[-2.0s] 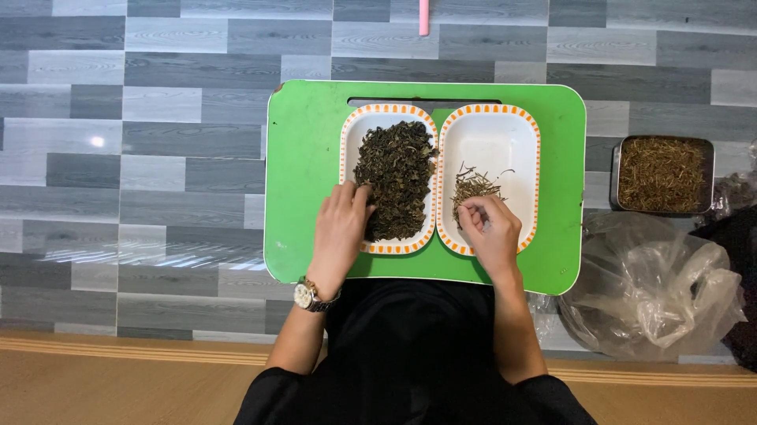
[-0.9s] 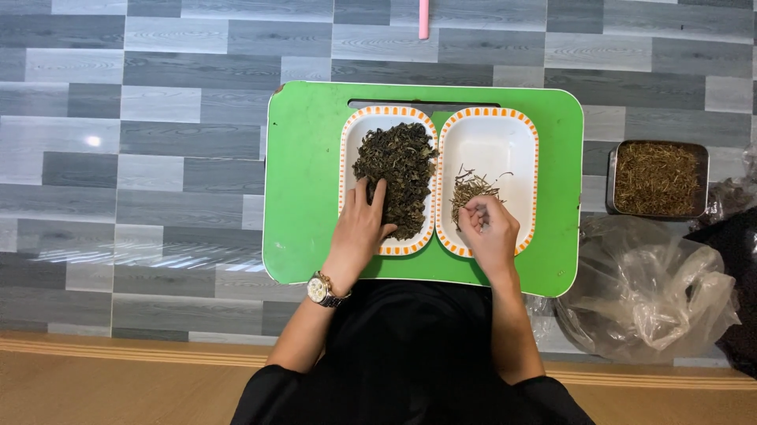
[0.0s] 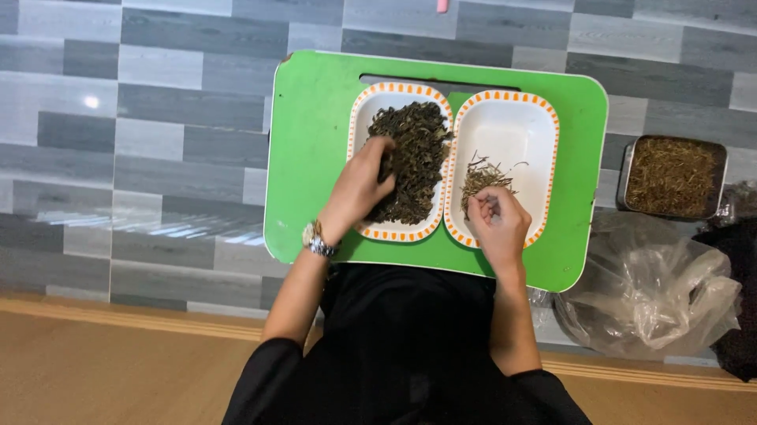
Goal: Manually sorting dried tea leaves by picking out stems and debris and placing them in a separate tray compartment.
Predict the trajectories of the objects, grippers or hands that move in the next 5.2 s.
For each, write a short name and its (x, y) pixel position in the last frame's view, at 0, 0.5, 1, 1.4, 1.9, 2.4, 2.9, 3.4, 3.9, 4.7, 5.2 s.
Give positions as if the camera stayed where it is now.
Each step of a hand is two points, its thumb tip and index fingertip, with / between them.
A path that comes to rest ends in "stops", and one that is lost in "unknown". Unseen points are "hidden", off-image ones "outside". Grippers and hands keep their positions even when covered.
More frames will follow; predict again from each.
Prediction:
left hand: (391, 182)/(395, 147) (392, 120)/(397, 106) (378, 164)/(374, 164) (383, 197)/(376, 190) (380, 181)/(379, 181) (382, 197)/(389, 187) (381, 196)/(375, 194) (396, 195)/(397, 188) (394, 191)/(389, 189) (380, 192)/(379, 191) (370, 185)/(371, 183)
right hand: (476, 200)/(480, 200) (474, 198)/(477, 199) (476, 198)/(481, 200) (475, 198)/(480, 200) (474, 199)/(478, 200) (472, 203)/(476, 197) (481, 201)/(481, 206) (474, 201)/(475, 199) (405, 209)/(409, 214) (386, 205)/(393, 204) (395, 195)/(401, 192)

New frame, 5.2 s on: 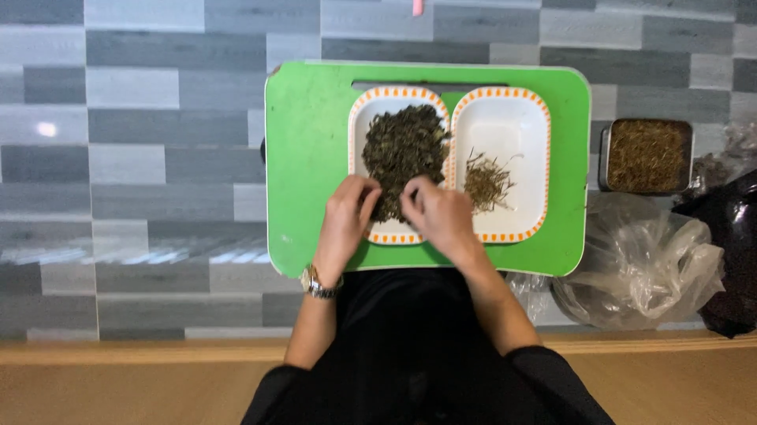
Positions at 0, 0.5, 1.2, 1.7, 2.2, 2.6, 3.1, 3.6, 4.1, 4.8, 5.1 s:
left hand: (380, 191)/(380, 190) (382, 186)/(377, 183) (377, 192)/(378, 192) (372, 192)/(380, 191) (377, 196)/(376, 193) (375, 190)/(376, 189) (374, 186)/(376, 187) (384, 188)/(383, 187) (366, 182)/(365, 179) stops
right hand: (402, 199)/(407, 196) (394, 207)/(397, 206) (394, 206)/(400, 209) (389, 208)/(395, 206) (387, 207)/(393, 203) (387, 207)/(393, 204) (384, 207)/(389, 206) (387, 201)/(391, 205) (391, 205)/(397, 202) (384, 198)/(379, 198) (389, 197)/(384, 196)

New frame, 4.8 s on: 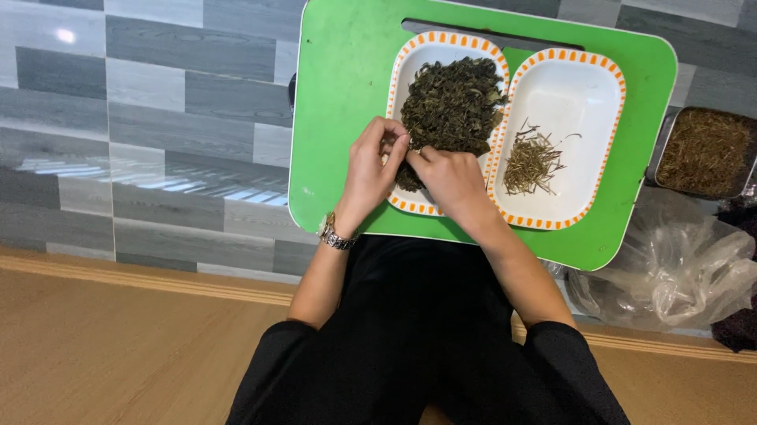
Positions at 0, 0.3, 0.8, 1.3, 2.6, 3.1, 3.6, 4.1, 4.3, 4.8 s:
small dried tea stem: (407, 141) (413, 143) (437, 151) (449, 155) (454, 159) (444, 164) (459, 172) (476, 175) (482, 176) (492, 178)
left hand: (406, 136)/(403, 134) (408, 138)/(405, 135) (437, 155)/(437, 152) (450, 157)/(450, 155) (449, 164)/(445, 160) (432, 161)/(429, 158) (456, 174)/(452, 173) (475, 179)/(471, 178) (482, 180)/(478, 178) (495, 184)/(481, 185)
right hand: (419, 160)/(414, 159) (424, 159)/(419, 157) (441, 159)/(443, 156) (444, 161)/(447, 162) (456, 158)/(455, 158) (451, 162)/(463, 163) (474, 163)/(462, 159) (479, 177)/(477, 171) (486, 177)/(482, 173) (495, 182)/(495, 179)

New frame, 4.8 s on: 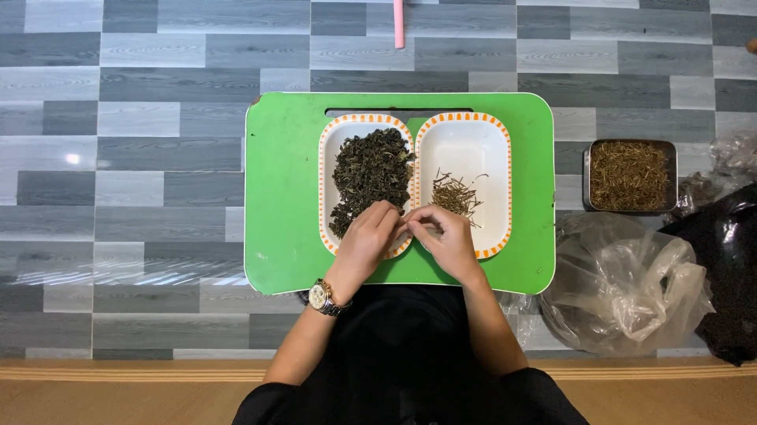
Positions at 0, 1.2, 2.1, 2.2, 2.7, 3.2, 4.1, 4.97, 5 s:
small dried tea stem: (405, 220) (459, 199) hidden hidden hidden hidden hidden hidden hidden
small dried tea stem: hidden hidden hidden hidden (364, 188) (391, 222) hidden hidden hidden
left hand: (408, 224)/(396, 227) (359, 221)/(359, 212) (369, 191)/(368, 192) (370, 192)/(368, 193) (362, 204)/(368, 206) (390, 224)/(383, 222) (378, 183)/(376, 183) (363, 187)/(372, 182) (363, 187)/(371, 182)
right hand: (407, 222)/(408, 220) (460, 204)/(460, 203) (457, 202)/(456, 200) (454, 203)/(454, 202) (399, 218)/(402, 210) (392, 222)/(396, 223) (444, 204)/(446, 208) (448, 203)/(452, 211) (448, 203)/(452, 211)

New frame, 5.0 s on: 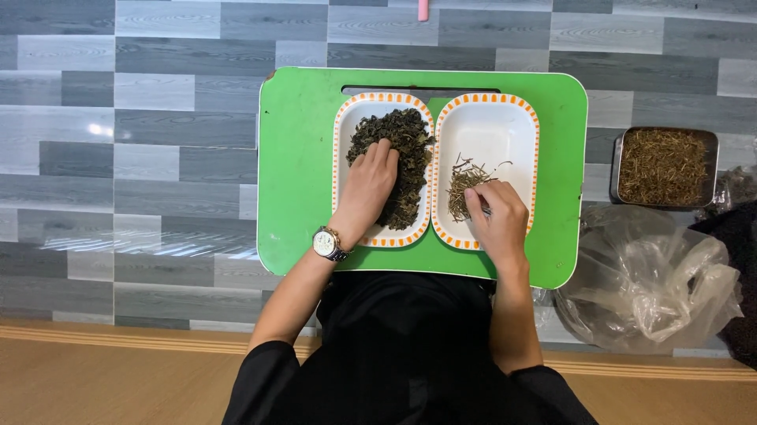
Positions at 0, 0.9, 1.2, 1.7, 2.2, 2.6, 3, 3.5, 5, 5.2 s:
small dried tea stem: hidden hidden hidden hidden hidden (368, 149) (386, 175) (419, 210) hidden hidden
left hand: (379, 169)/(388, 164) (350, 163)/(344, 162) (367, 167)/(358, 163) (370, 164)/(364, 163) (375, 161)/(367, 163) (372, 157)/(368, 160) (388, 182)/(388, 188) (419, 216)/(415, 212) (392, 200)/(389, 202) (391, 201)/(386, 203)
right hand: (468, 189)/(472, 198) (468, 189)/(474, 206) (463, 192)/(475, 206) (461, 193)/(473, 207) (460, 194)/(471, 207) (461, 194)/(471, 207) (454, 197)/(459, 202) (435, 210)/(436, 214) (459, 198)/(462, 201) (461, 199)/(463, 201)

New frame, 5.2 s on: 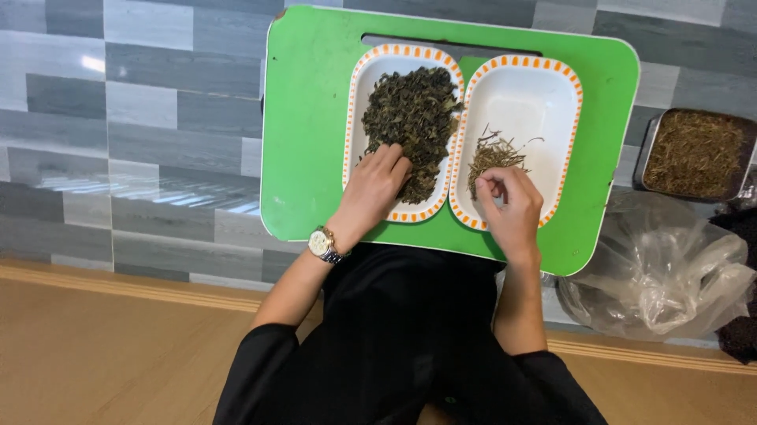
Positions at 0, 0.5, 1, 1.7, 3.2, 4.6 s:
left hand: (406, 173)/(400, 175) (399, 178)/(401, 174) (393, 197)/(398, 176) (412, 201)/(413, 200) (373, 197)/(383, 174) (383, 180)/(381, 175)
right hand: (482, 177)/(483, 180) (478, 181)/(481, 181) (467, 186)/(467, 186) (420, 202)/(426, 199) (484, 185)/(489, 185) (476, 184)/(480, 186)

